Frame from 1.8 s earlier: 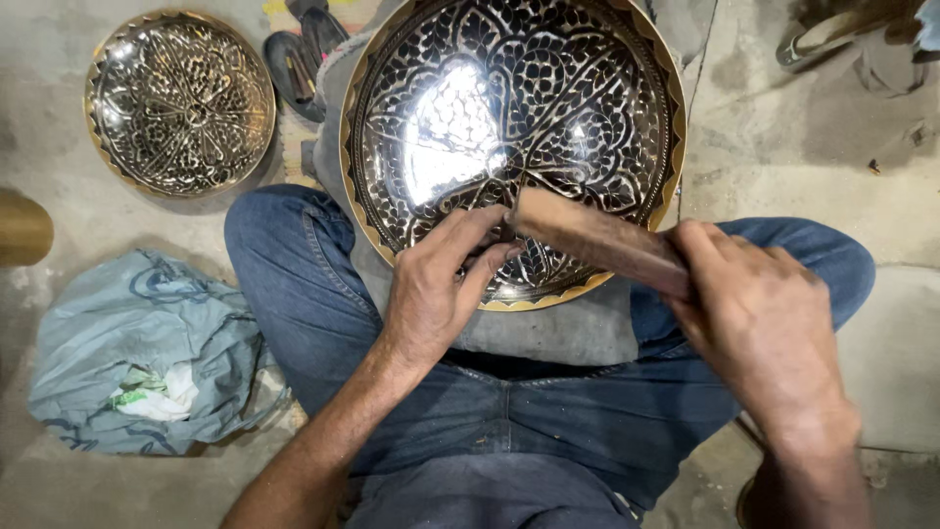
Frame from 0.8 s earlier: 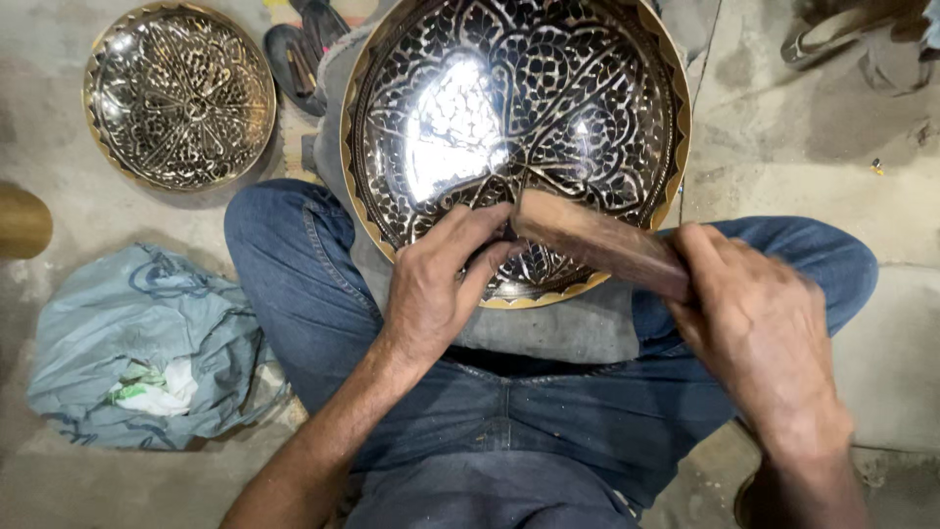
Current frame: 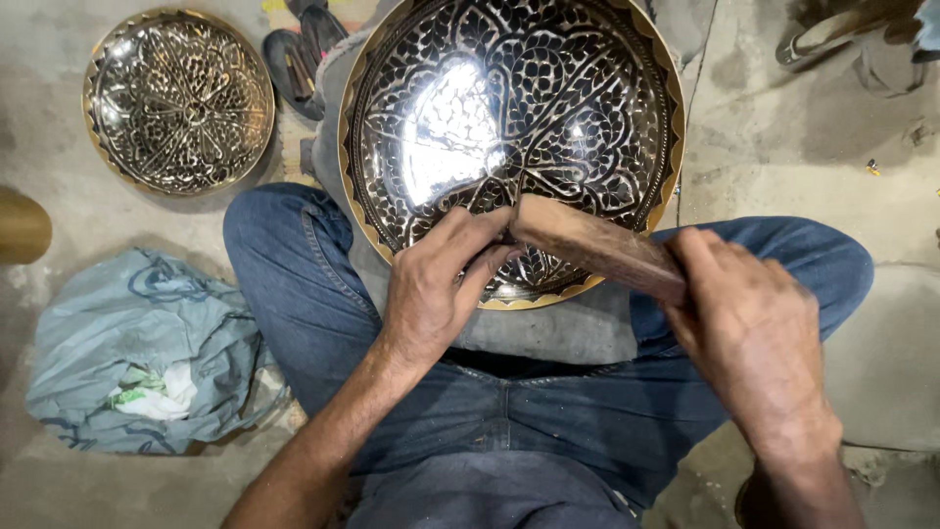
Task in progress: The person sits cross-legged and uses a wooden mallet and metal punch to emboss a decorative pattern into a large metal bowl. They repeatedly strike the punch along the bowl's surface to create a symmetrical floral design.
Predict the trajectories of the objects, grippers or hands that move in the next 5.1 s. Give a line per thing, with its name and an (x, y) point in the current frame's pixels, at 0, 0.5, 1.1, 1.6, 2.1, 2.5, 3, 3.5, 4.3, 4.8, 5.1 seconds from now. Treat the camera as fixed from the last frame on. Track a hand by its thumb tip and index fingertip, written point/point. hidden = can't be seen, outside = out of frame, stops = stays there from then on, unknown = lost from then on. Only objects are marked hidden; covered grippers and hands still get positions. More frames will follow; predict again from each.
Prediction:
wooden mallet stick: (607, 250) (623, 237) (640, 172) (600, 230) (607, 201) (622, 188) (602, 246) (667, 139) (628, 236) (626, 248) (630, 250)
small metal punch: (508, 229) (482, 224) (496, 220) (487, 223) (493, 223) (497, 222) (489, 229) (550, 224) (542, 236) (536, 226) (536, 225)
left hand: (513, 252)/(511, 210) (496, 240)/(486, 208) (503, 245)/(491, 210) (502, 244)/(489, 209) (500, 241)/(488, 208) (503, 246)/(490, 211) (495, 250)/(489, 212) (554, 250)/(556, 205) (540, 263)/(544, 227) (539, 252)/(546, 212) (538, 253)/(545, 212)
right hand: (665, 295)/(685, 254) (671, 292)/(691, 245) (668, 243)/(697, 197) (677, 247)/(692, 213) (655, 245)/(685, 199) (667, 257)/(694, 228) (664, 278)/(686, 251) (632, 205)/(679, 179) (659, 296)/(681, 238) (671, 285)/(701, 253) (671, 294)/(701, 256)

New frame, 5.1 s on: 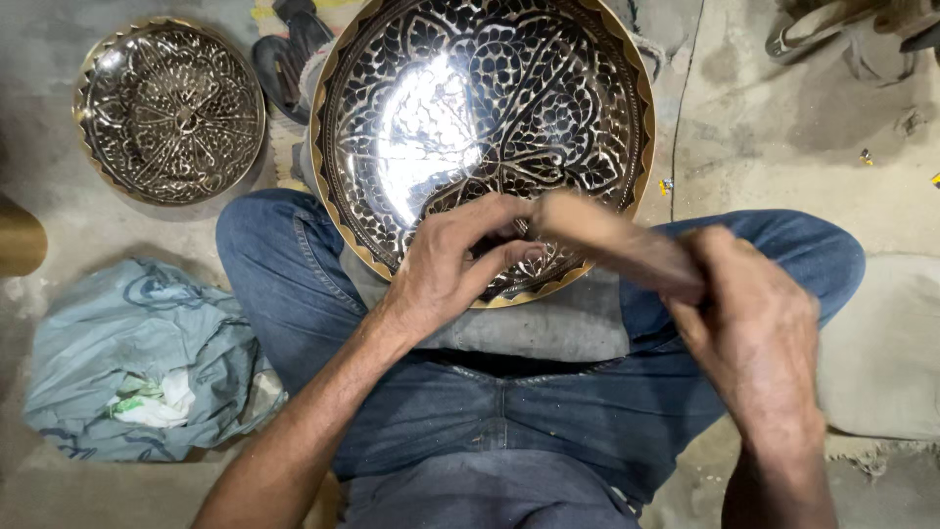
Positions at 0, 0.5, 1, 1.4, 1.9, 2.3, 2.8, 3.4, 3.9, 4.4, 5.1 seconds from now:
wooden mallet stick: (624, 247) (657, 237) (697, 231) (609, 242) (611, 243) (669, 232) (613, 247) (656, 221) (616, 228) (707, 182) (693, 203)
left hand: (533, 253)/(539, 211) (538, 252)/(542, 210) (535, 252)/(538, 214) (537, 253)/(532, 221) (537, 254)/(533, 218) (535, 251)/(536, 211) (535, 249)/(540, 211) (523, 239)/(526, 203) stops
right hand: (667, 290)/(695, 251) (650, 271)/(691, 246) (647, 276)/(684, 236) (657, 288)/(680, 246) (659, 285)/(681, 248) (649, 286)/(679, 255) (657, 295)/(683, 249) (664, 284)/(692, 245) (657, 286)/(678, 235) (664, 274)/(702, 226) (658, 257)/(698, 216)

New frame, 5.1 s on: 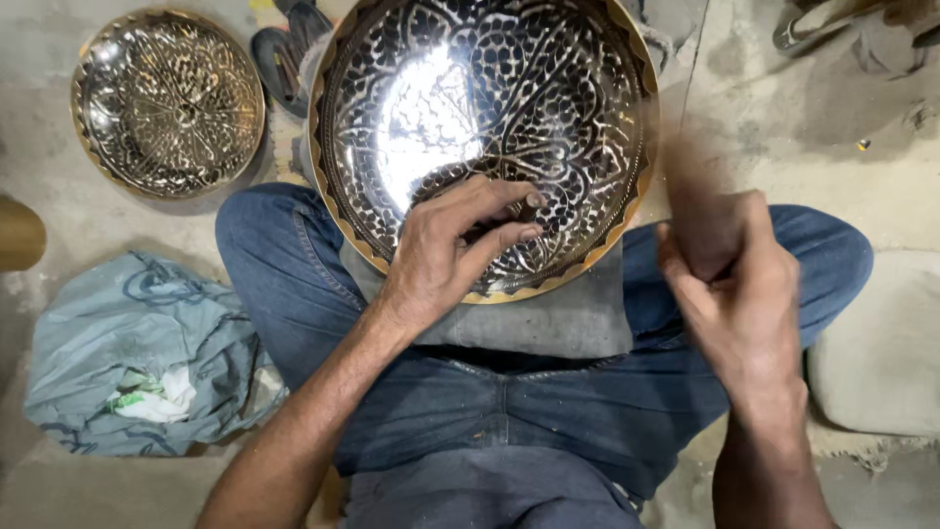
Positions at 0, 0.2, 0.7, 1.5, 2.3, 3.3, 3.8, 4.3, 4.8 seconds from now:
wooden mallet stick: (698, 198) (632, 217) (678, 188) (609, 227) (624, 223) (683, 233) (777, 214) (836, 236) (837, 210)
right hand: (661, 253)/(702, 212) (659, 264)/(697, 225) (655, 268)/(688, 224) (657, 274)/(680, 232) (654, 266)/(673, 223) (660, 270)/(688, 243) (699, 243)/(725, 226) (741, 209)/(769, 215) (730, 213)/(746, 235)

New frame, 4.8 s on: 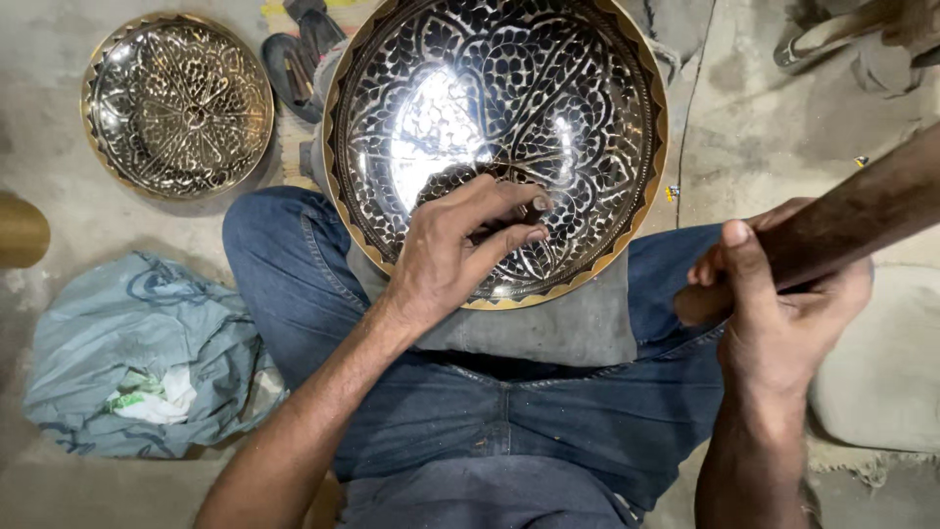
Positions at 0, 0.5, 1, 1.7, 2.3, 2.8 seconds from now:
wooden mallet stick: (837, 225) (615, 240) (662, 203) (621, 231) (657, 219) (679, 207)
right hand: (731, 225)/(747, 247) (671, 279)/(690, 239) (663, 280)/(690, 235) (656, 275)/(676, 222) (668, 258)/(712, 232) (664, 257)/(706, 227)

